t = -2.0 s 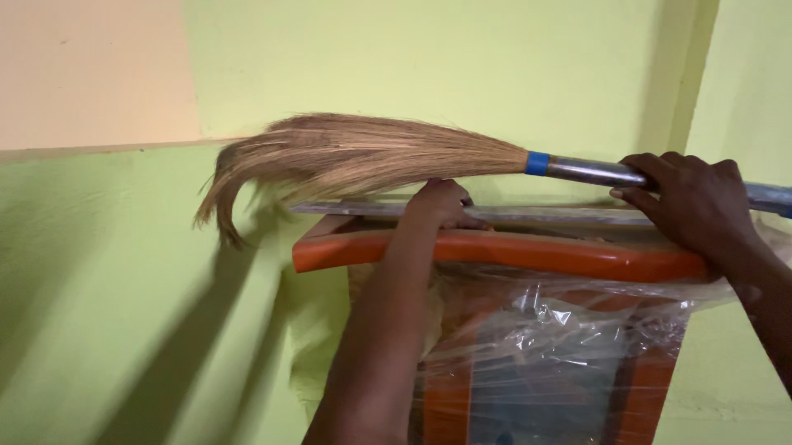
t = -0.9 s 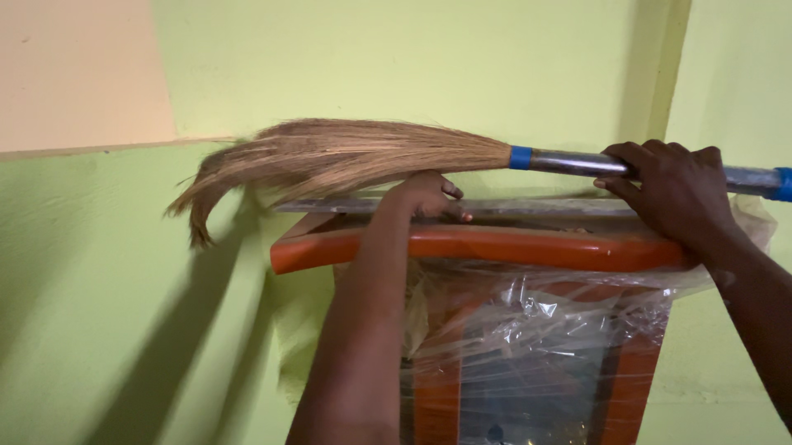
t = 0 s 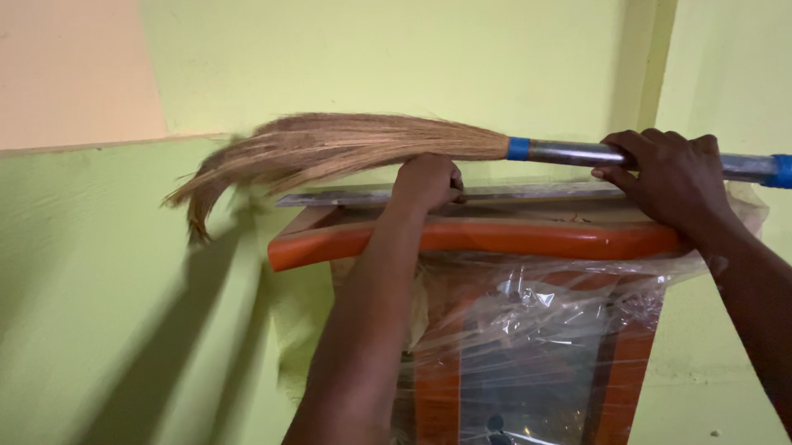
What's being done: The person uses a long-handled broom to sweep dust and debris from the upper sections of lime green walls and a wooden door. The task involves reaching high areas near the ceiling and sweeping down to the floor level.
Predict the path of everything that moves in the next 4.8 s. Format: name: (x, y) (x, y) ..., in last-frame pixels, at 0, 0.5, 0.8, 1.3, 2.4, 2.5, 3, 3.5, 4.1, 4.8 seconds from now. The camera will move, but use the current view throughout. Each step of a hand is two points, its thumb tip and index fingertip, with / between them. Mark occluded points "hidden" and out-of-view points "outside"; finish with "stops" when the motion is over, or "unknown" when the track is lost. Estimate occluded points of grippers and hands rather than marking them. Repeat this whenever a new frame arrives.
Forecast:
grass broom with metal and blue handle: (527, 150) (531, 160) (521, 151) (511, 173) (526, 166) (524, 168) (525, 174) (534, 182) (499, 164) (493, 197)
long flat grey strip: (480, 193) (485, 189) (488, 190) (543, 224) (543, 224) (543, 224) (541, 228) (547, 229) (524, 199) (524, 199)
left hand: (459, 203)/(456, 194) (438, 208)/(438, 203) (480, 197)/(460, 185) (468, 187)/(469, 155) (474, 175)/(487, 144) (474, 181)/(485, 148) (473, 185)/(485, 153) (482, 191)/(495, 161) (457, 176)/(456, 152) (457, 222)/(452, 186)
right hand: (596, 177)/(616, 153) (600, 180)/(620, 155) (589, 174)/(609, 148) (585, 193)/(597, 160) (591, 245)/(569, 218) (592, 246)/(568, 220) (595, 247)/(563, 218) (612, 245)/(583, 209) (625, 207)/(652, 239) (616, 190)/(620, 194)

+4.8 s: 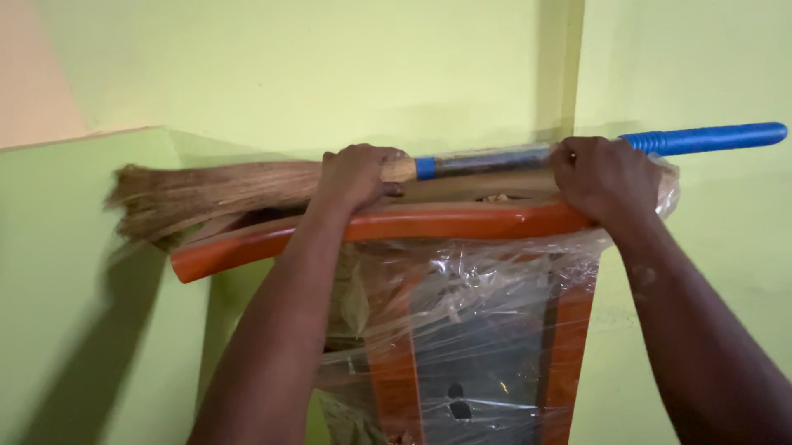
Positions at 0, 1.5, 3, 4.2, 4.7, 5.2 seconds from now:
grass broom with metal and blue handle: (441, 167) (455, 152) (297, 54) outside outside outside
left hand: (405, 195)/(400, 158) (410, 176)/(415, 136) (210, 58)/(206, 2) outside outside outside
right hand: (558, 155)/(564, 159) (587, 156)/(594, 183) (430, 123)/(447, 79) (30, 111)/(64, 54) outside (128, 144)/(104, 95)

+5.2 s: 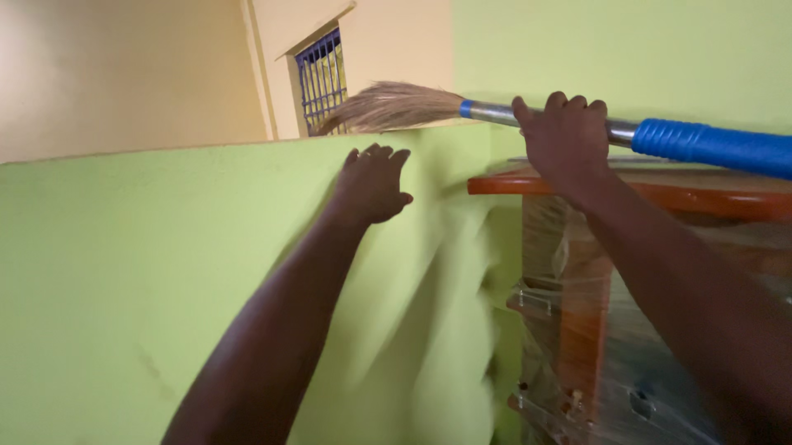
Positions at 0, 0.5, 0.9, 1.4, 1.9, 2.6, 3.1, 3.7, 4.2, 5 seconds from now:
grass broom with metal and blue handle: (478, 111) (530, 103) (504, 133) (511, 113) (470, 82) (447, 69) (453, 118) (488, 106) (423, 88) (381, 102)
left hand: (409, 201)/(402, 154) (411, 205)/(405, 157) (399, 198)/(394, 153) (399, 195)/(396, 150) (392, 198)/(389, 155) (391, 201)/(389, 160) (379, 208)/(376, 165) (350, 222)/(349, 178) (374, 221)/(371, 180) (339, 227)/(334, 185)
right hand: (528, 128)/(523, 100) (573, 118)/(570, 98) (534, 142)/(544, 149) (540, 123)/(547, 117) (508, 101)/(517, 86) (486, 89)/(496, 70) (490, 121)/(496, 127) (519, 121)/(528, 117) (468, 106)/(474, 88) (430, 120)/(437, 106)

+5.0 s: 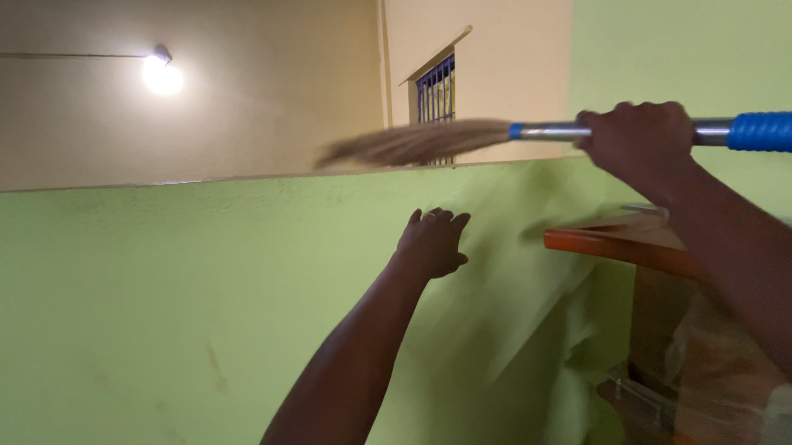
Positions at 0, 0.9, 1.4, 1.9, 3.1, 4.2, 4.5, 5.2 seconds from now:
grass broom with metal and blue handle: (526, 131) (531, 119) (598, 148) (494, 147) (541, 170) (460, 161) (463, 150) (475, 143)
left hand: (464, 262)/(464, 217) (455, 268)/(455, 220) (453, 267)/(454, 219) (470, 258)/(468, 209) (393, 264)/(374, 205) (361, 276)/(340, 219) (365, 275)/(346, 216) (407, 269)/(390, 208)
right hand: (585, 153)/(597, 135) (580, 140)/(595, 126) (630, 161)/(645, 165) (547, 169)/(566, 150) (583, 182)/(594, 195) (498, 178)/(518, 186) (503, 176)/(527, 180) (516, 167)/(538, 157)

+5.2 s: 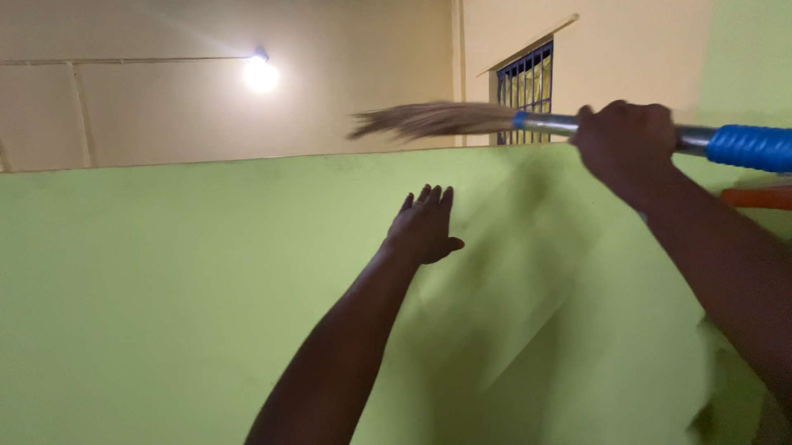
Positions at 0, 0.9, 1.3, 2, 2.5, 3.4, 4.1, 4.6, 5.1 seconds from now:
grass broom with metal and blue handle: (531, 121) (652, 132) (570, 134) (600, 134) (475, 139) (401, 145) (371, 140) (424, 148) (417, 142)
left hand: (461, 246)/(446, 188) (479, 250)/(470, 192) (495, 244)/(487, 186) (475, 238)/(468, 178) (462, 233)/(452, 174) (424, 236)/(413, 178) (378, 243)/(365, 189) (374, 246)/(359, 192) (364, 251)/(348, 196)
right hand: (575, 144)/(599, 133) (692, 148)/(713, 160) (615, 142)/(635, 144) (652, 145)/(668, 154) (529, 143)/(538, 133) (448, 168)/(461, 148) (416, 150)/(422, 143) (458, 157)/(465, 154) (456, 151)/(465, 143)

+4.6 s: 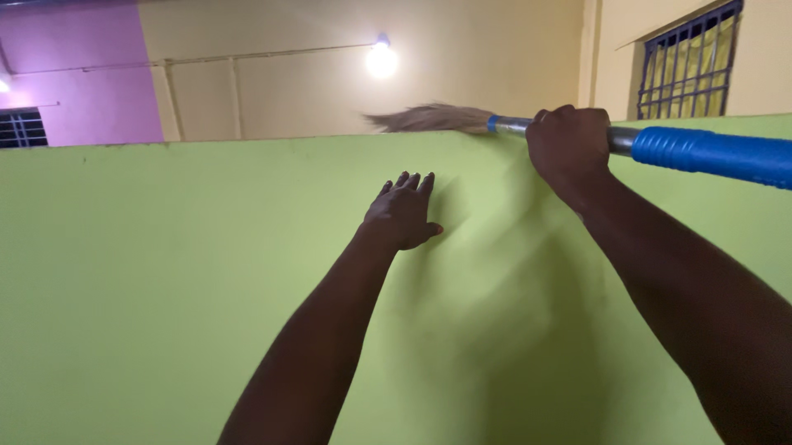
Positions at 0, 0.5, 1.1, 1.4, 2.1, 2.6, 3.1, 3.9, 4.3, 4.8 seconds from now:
grass broom with metal and blue handle: (502, 125) (495, 118) (476, 111) (436, 124) (390, 146) (380, 130) (415, 108) (547, 96) (595, 106) (606, 128)
left hand: (441, 230)/(428, 172) (429, 235)/(416, 176) (394, 244)/(381, 188) (401, 246)/(387, 191) (441, 166)/(419, 174) (448, 138)/(387, 142) (459, 154)/(414, 119) (471, 185)/(454, 127) (513, 182)/(507, 123) (475, 212)/(466, 153)
right hand: (543, 134)/(553, 131) (541, 127)/(553, 118) (513, 130)/(537, 128) (479, 147)/(503, 135) (446, 204)/(453, 173) (467, 181)/(462, 148) (493, 158)/(504, 136) (619, 110)/(635, 99) (630, 131)/(636, 101) (647, 145)/(671, 150)

